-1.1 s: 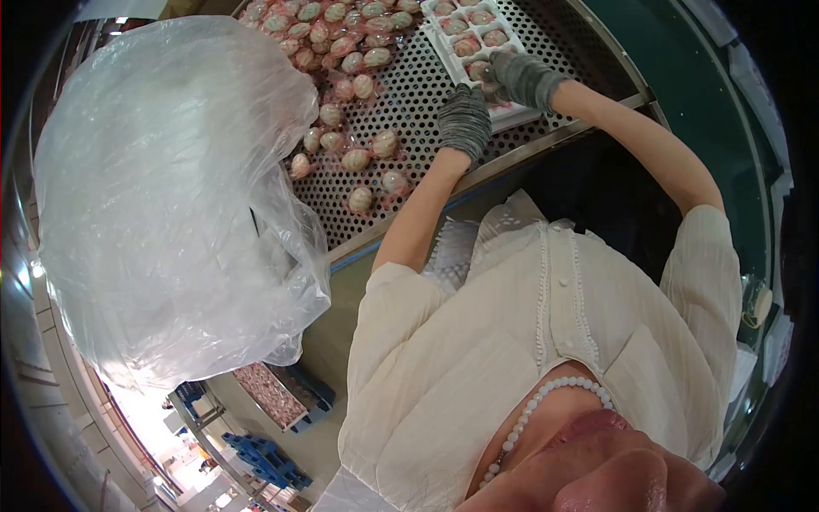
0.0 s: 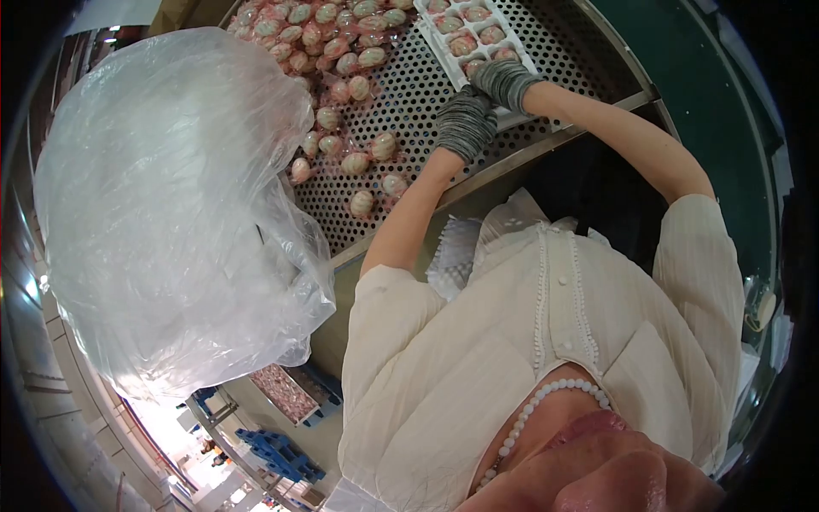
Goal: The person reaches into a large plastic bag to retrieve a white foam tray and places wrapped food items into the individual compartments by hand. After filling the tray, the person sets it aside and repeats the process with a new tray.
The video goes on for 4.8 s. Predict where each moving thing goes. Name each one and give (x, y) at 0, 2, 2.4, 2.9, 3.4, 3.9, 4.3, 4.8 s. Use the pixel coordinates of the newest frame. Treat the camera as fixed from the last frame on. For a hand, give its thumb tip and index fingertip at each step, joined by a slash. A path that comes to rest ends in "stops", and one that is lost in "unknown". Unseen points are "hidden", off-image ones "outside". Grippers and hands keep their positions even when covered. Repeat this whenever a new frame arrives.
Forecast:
white foam tray full of wrapped eggs: (476, 54) outside stops
large clear plastic bag of foam trays: (179, 215) (179, 215) (205, 277) (191, 278) (186, 266) (160, 235) (166, 237) (184, 247)
left hand: (483, 111)/(485, 100) (318, 137)/(316, 132) (216, 252)/(203, 271) (137, 325)/(135, 365) (134, 308)/(127, 340) (142, 279)/(122, 327) (138, 315)/(147, 349) (154, 309)/(162, 337)
right hand: (491, 88)/(483, 82) outside (531, 93)/(527, 81) (533, 94)/(532, 88) (531, 90)/(529, 81) (540, 91)/(540, 85) (534, 86)/(532, 77) (535, 89)/(534, 81)

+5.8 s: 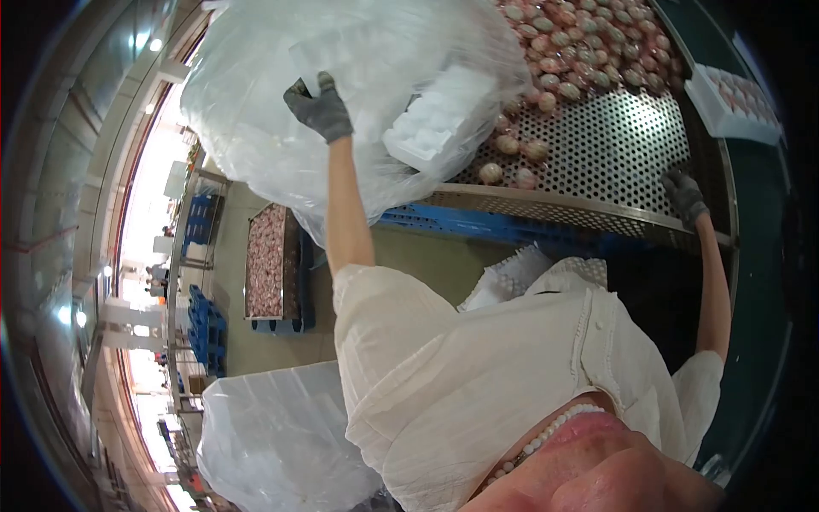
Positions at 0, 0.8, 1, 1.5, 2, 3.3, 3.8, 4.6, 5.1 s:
large clear plastic bag of foam trays: (348, 96) (378, 53) (378, 53) (378, 53) (378, 53) (378, 53) (378, 53) (349, 77) (376, 69)
flat white foam lid: hidden (656, 155) (663, 159) (665, 156) (670, 155) (618, 86) (658, 191) (603, 165) hidden
white foam compartment tray: (440, 118) (457, 112) (452, 124) (437, 101) (558, 138) (554, 76) (631, 103) (621, 145) (620, 142)
left hand: (328, 76)/(312, 85) (514, 130)/(493, 108) (456, 164)/(445, 138) (453, 140)/(420, 108) (560, 206)/(539, 162) (582, 168)/(559, 130) (644, 179)/(637, 146) (432, 149)/(420, 140) (541, 159)/(541, 140)
right hand: (665, 181)/(667, 177) (674, 169)/(681, 152) (682, 172)/(690, 155) (684, 175)/(693, 155) (691, 170)/(701, 158) (642, 148)/(642, 122) (649, 122)/(653, 120) (637, 138)/(648, 126) (644, 139)/(656, 124)

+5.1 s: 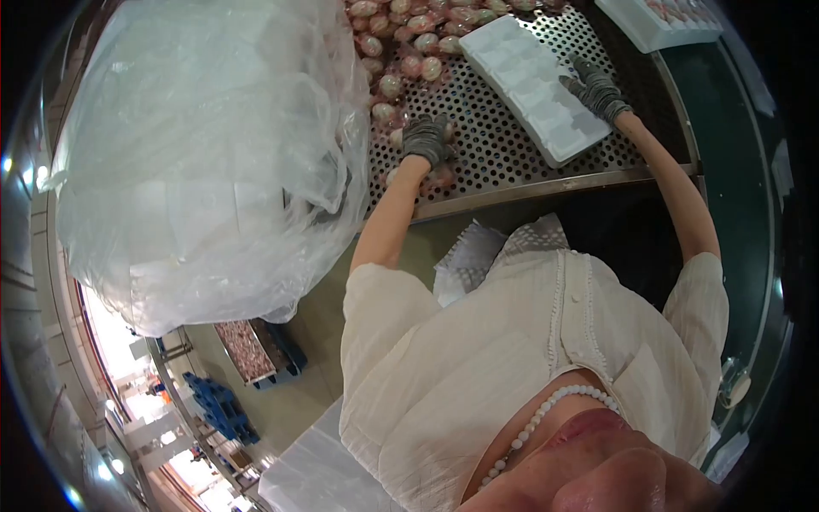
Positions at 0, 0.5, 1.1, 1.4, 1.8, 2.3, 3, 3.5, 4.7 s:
egg in red-printed wrapper: (444, 129) (545, 84) (587, 96) (589, 118) (578, 116) hidden hidden (578, 120) (578, 120)
egg in red-printed wrapper: (398, 138) (398, 138) (398, 138) (398, 138) (398, 138) (398, 138) (438, 113) (481, 89) (558, 88)
left hand: (449, 143)/(440, 120) (524, 85)/(527, 83) (575, 119)/(567, 89) (581, 150)/(569, 99) (573, 147)/(564, 101) (574, 150)/(569, 117) (424, 140)/(411, 120) (471, 95)/(471, 79) (547, 100)/(545, 91)
right hand: (564, 79)/(573, 55) (546, 96)/(545, 78) (592, 104)/(591, 86) (589, 127)/(587, 103) (590, 121)/(588, 109) (581, 122)/(584, 114) (574, 117)/(572, 116) (567, 104)/(564, 81) (562, 98)/(565, 79)

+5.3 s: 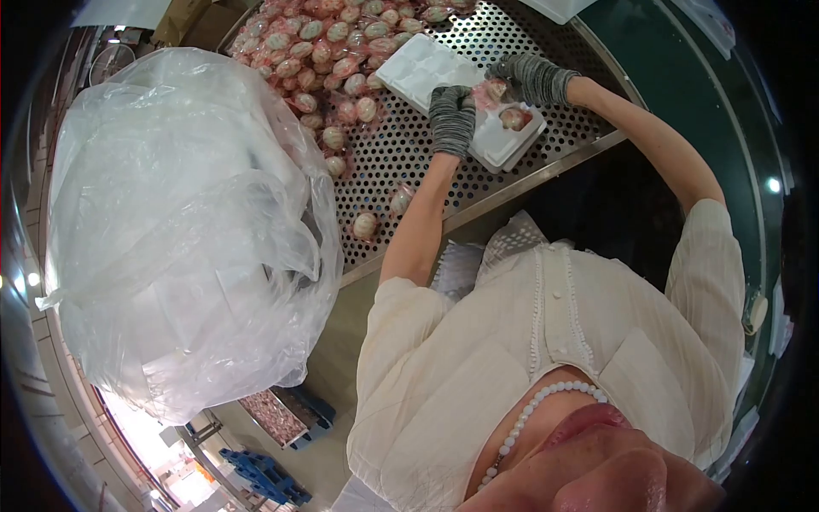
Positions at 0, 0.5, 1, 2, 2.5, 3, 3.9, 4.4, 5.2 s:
egg in red-printed wrapper: (401, 202) (401, 202) (401, 202) (449, 97) (463, 90) (489, 106) (468, 69) (470, 59) (460, 70)
left hand: (467, 99)/(465, 93) (477, 107)/(475, 104) (460, 104)/(460, 97) (437, 89)/(443, 86) (439, 80)/(444, 79) (465, 97)/(465, 90) (442, 68)/(445, 67) (440, 65)/(436, 66) (449, 84)/(448, 79)
right hand: (504, 94)/(492, 77) (496, 105)/(492, 89) (485, 93)/(490, 90) (460, 124)/(455, 80) (461, 110)/(464, 73) (487, 121)/(482, 101) (471, 85)/(464, 64) (466, 65)/(464, 55) (462, 80)/(466, 60)

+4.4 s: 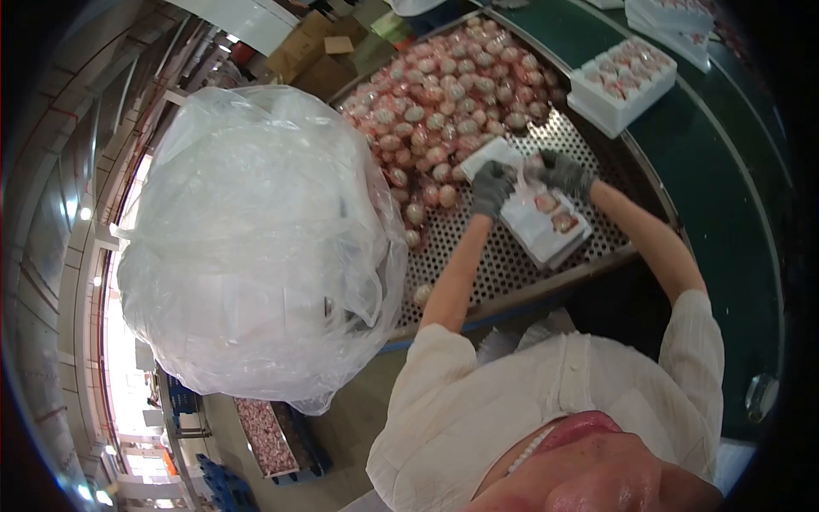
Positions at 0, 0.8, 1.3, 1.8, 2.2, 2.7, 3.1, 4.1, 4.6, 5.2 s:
left hand: (511, 170)/(508, 170) (517, 187)/(516, 182) (520, 194)/(519, 187) (519, 197)/(523, 180) (532, 202)/(538, 191) (515, 204)/(512, 191) (470, 292)/(456, 286) (480, 295)/(476, 296) (475, 295)/(469, 296) (443, 270)/(420, 265)
right hand: (530, 172)/(531, 163) (527, 185)/(533, 168) (532, 193)/(537, 176) (532, 193)/(538, 178) (549, 191)/(556, 187) (526, 183)/(531, 175) (525, 179)/(531, 171) (547, 192)/(541, 183) (549, 188)/(544, 185) (548, 199)/(545, 190)

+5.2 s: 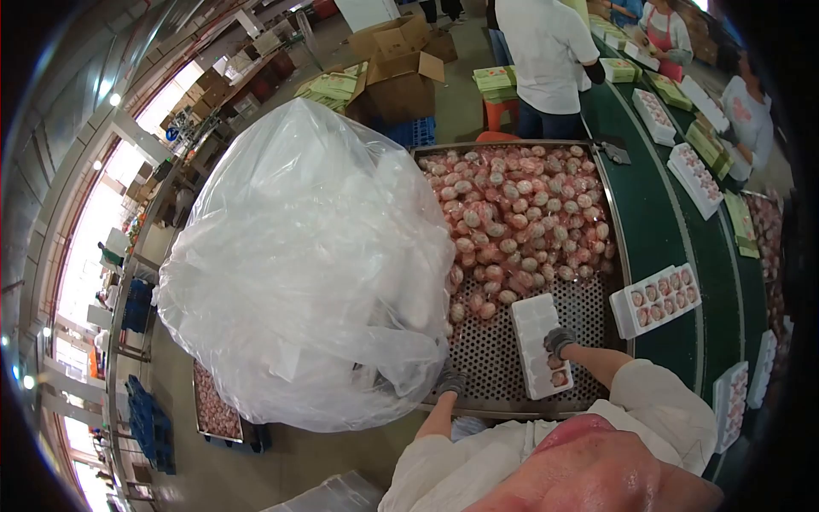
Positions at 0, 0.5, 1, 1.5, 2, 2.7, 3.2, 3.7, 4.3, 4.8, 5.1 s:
egg in red-printed wrapper: hidden hidden hidden (519, 329) (546, 319) (566, 320) (556, 345) (560, 326) (547, 326) (550, 329) hidden
left hand: (464, 371)/(448, 358) (462, 389)/(453, 375) (465, 381)/(455, 375) (515, 330)/(515, 328) (536, 329)/(536, 322) (546, 321)/(539, 312) (544, 341)/(547, 343) (546, 331)/(545, 328) (541, 334)/(540, 322) (544, 338)/(544, 328) (536, 345)/(537, 336)
right hand: (558, 356)/(559, 348) (555, 356)/(557, 348) (554, 354)/(559, 345) (527, 339)/(527, 324) (553, 326)/(554, 317) (562, 322)/(561, 314) (554, 354)/(555, 335) (557, 334)/(564, 322) (549, 330)/(549, 319) (553, 330)/(552, 324) (544, 333)/(545, 324)

